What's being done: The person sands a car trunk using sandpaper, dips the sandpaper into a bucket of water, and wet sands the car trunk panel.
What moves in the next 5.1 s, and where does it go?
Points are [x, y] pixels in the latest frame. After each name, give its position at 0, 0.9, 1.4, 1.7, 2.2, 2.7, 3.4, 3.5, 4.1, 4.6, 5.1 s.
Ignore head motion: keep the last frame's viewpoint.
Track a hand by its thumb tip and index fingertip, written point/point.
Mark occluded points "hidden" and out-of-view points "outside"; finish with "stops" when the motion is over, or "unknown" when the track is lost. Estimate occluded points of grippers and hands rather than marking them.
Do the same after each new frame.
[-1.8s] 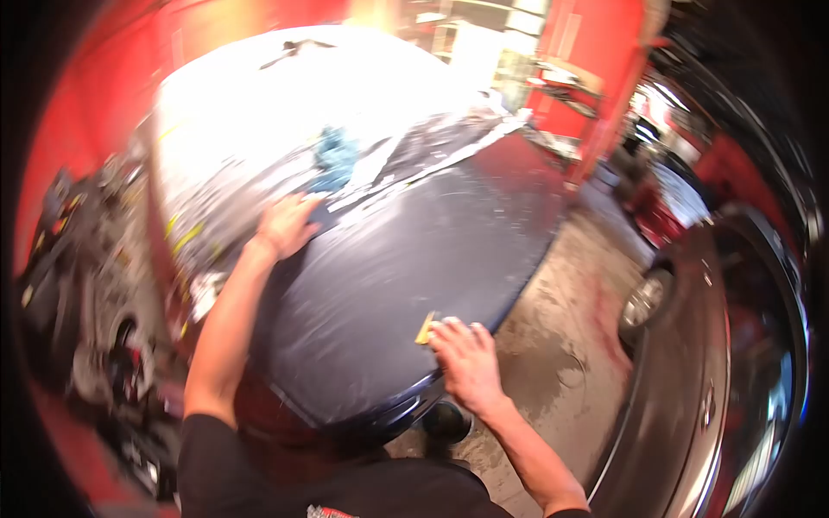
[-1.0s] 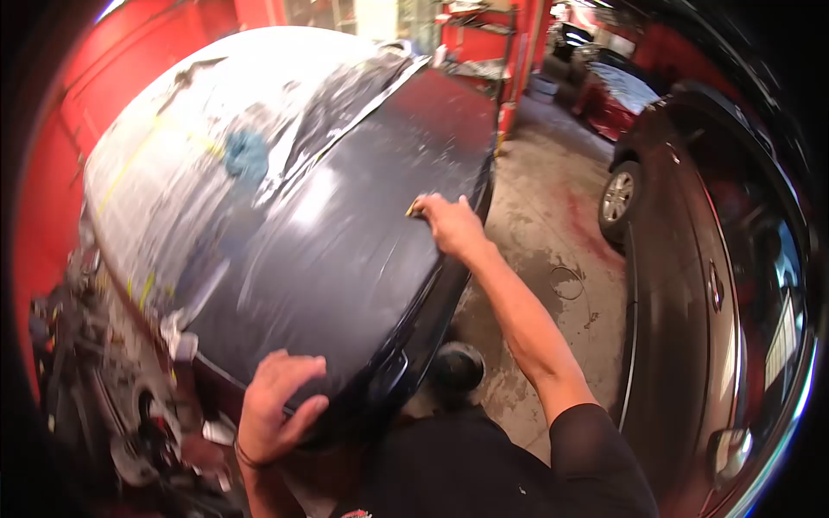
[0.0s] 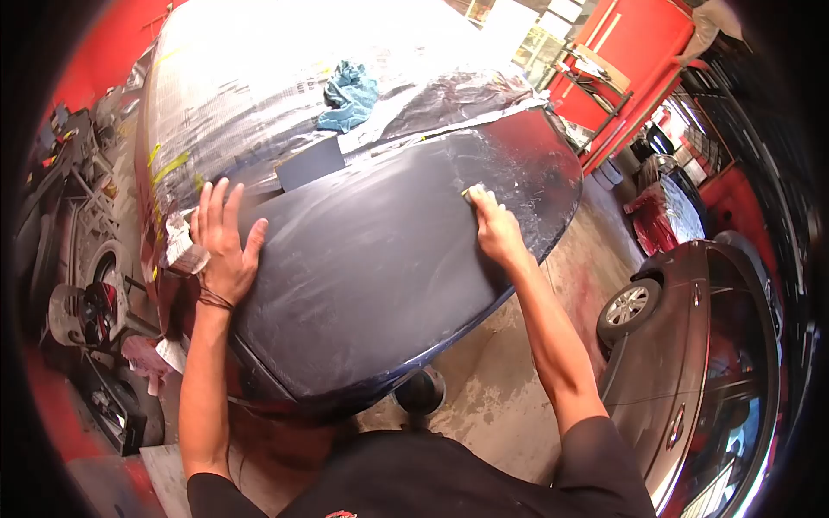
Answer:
grey sandpaper with yellow backing: [473, 194] [482, 141] [477, 162] [484, 128] [473, 130] [479, 157] [509, 231] [531, 196] [511, 167] [525, 195] [493, 282]
right hand: [477, 215]/[469, 195] [491, 154]/[478, 141] [487, 181]/[474, 161] [488, 135]/[483, 124] [473, 138]/[466, 127] [485, 172]/[477, 157] [525, 252]/[508, 235] [539, 210]/[530, 196] [517, 180]/[509, 165] [533, 210]/[522, 197] [516, 300]/[497, 287]

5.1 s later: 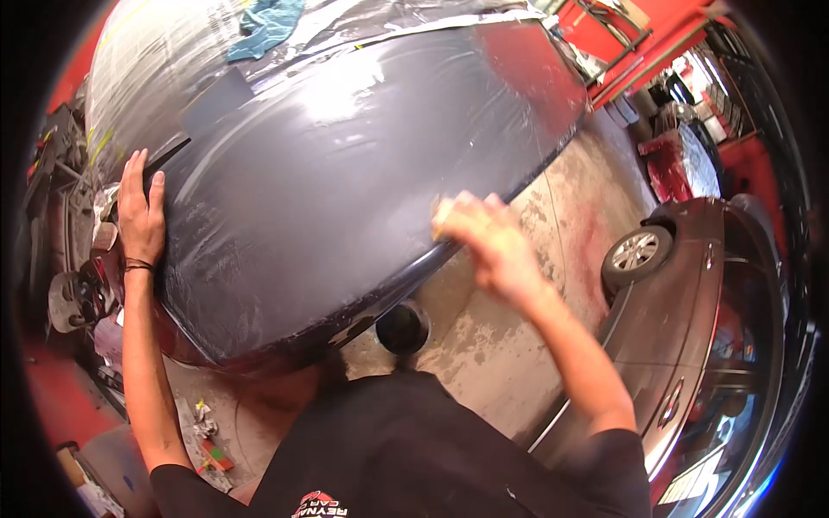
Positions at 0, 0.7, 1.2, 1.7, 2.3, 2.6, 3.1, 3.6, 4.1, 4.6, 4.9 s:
grey sandpaper with yellow backing: [443, 218] [527, 151] [501, 167] [402, 175] [277, 318] [192, 288] [181, 301] [164, 282] [145, 246] [122, 217] [202, 147]
left hand: [156, 176]/[141, 151] [154, 173]/[137, 151] [153, 173]/[138, 150] [154, 172]/[139, 151] [151, 195]/[138, 167] [145, 199]/[132, 167] [97, 214]/[99, 186] [81, 232]/[90, 192] [73, 236]/[88, 188] [73, 146]/[76, 123] [106, 123]/[105, 104]
right hand: [475, 242]/[446, 225] [533, 167]/[521, 149] [514, 189]/[495, 169] [437, 214]/[399, 188] [317, 340]/[266, 338] [220, 316]/[181, 311] [202, 328]/[169, 317] [180, 308]/[152, 289] [155, 286]/[132, 260] [129, 243]/[115, 219] [206, 169]/[202, 149]

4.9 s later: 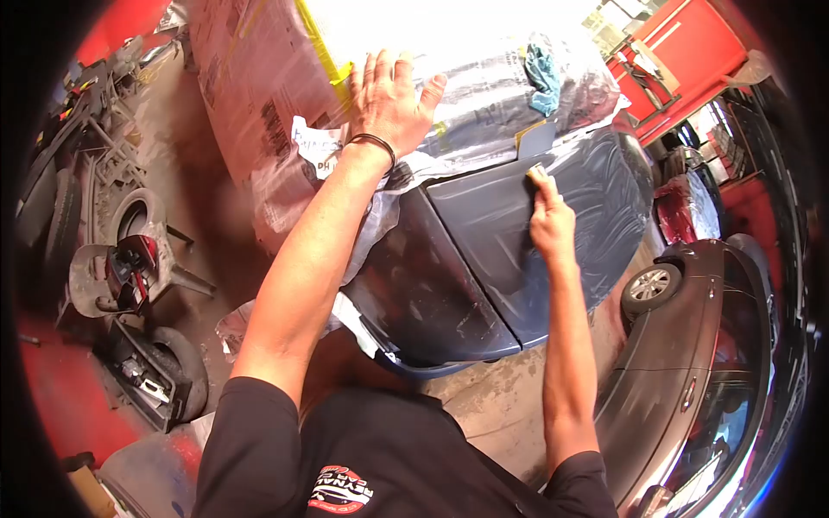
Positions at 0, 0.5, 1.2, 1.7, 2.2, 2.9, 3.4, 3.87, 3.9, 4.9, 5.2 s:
grey sandpaper with yellow backing: [536, 174] [541, 177] [514, 287] [528, 281] [545, 263] [550, 298] [561, 318] [628, 312] [624, 308] [637, 258] [616, 283]
left hand: [441, 81]/[405, 49] [434, 83]/[398, 54] [422, 80]/[399, 50] [427, 80]/[405, 50] [430, 86]/[409, 54] [428, 83]/[409, 51] [423, 81]/[401, 52] [612, 245]/[626, 225] [614, 246]/[627, 226] [617, 234]/[623, 215] [619, 230]/[623, 210]
right hand: [539, 193]/[531, 174] [542, 193]/[538, 175] [524, 309]/[508, 285] [529, 310]/[518, 281] [544, 288]/[544, 260] [554, 324]/[549, 299] [561, 336]/[559, 317] [620, 328]/[624, 313] [617, 323]/[623, 308] [630, 271]/[637, 257] [609, 295]/[620, 279]

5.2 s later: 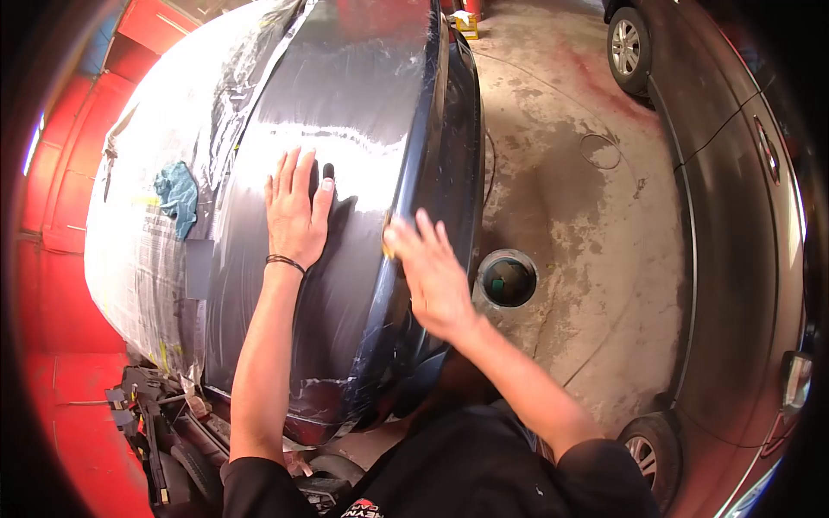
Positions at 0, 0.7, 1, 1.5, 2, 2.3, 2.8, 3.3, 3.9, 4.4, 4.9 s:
grey sandpaper with yellow backing: [395, 238] [409, 155] [425, 85] hidden hidden hidden [571, 214] [578, 233] [583, 250] [594, 267] [546, 284]
right hand: [409, 260]/[391, 231] [424, 181]/[404, 154] [436, 103]/[419, 83] [509, 217]/[497, 221] [568, 279]/[562, 284] [577, 263]/[572, 273] [561, 217]/[568, 228] [565, 228]/[568, 239] [587, 256]/[585, 256] [542, 270]/[528, 276] [540, 259]/[536, 264]

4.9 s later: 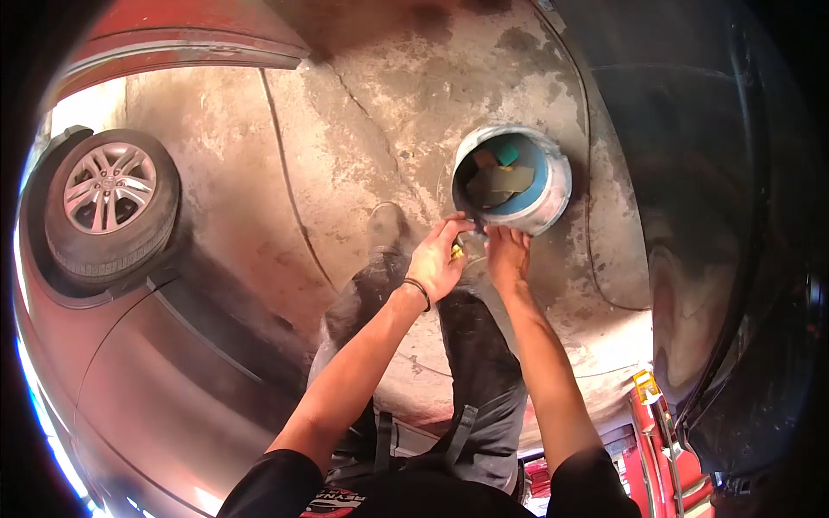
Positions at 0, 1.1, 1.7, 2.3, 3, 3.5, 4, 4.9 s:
grey sandpaper with yellow backing: [461, 238] [482, 222] [461, 199] [520, 335] hidden hidden hidden hidden
green sanding block: [508, 155] [508, 155] [503, 173] outside hidden hidden hidden hidden
left hand: [463, 248]/[469, 228] [472, 205]/[477, 198] [443, 179]/[462, 175] [490, 328]/[549, 294] unknown
right hand: [488, 243]/[489, 230] [483, 249]/[476, 259] [491, 174]/[509, 167] [500, 371]/[578, 307] unknown

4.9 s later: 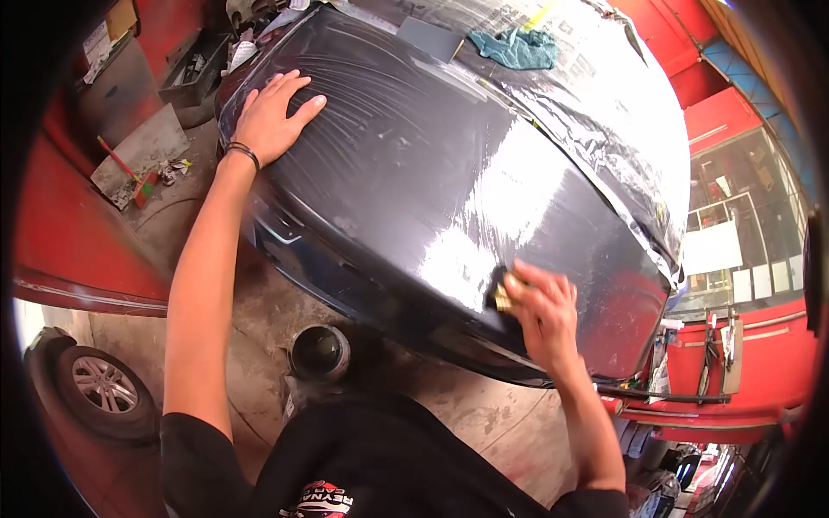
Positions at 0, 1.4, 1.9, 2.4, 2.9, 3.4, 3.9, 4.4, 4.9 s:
grey sandpaper with yellow backing: [503, 290] [605, 222] [614, 221] [480, 106] [533, 136] [554, 301] [536, 314] [476, 286] [371, 241]
right hand: [514, 303]/[507, 283] [605, 232]/[608, 216] [613, 231]/[615, 215] [488, 117]/[482, 103] [538, 146]/[534, 128] [560, 311]/[559, 292] [545, 327]/[540, 311] [495, 292]/[481, 279] [399, 249]/[377, 239]

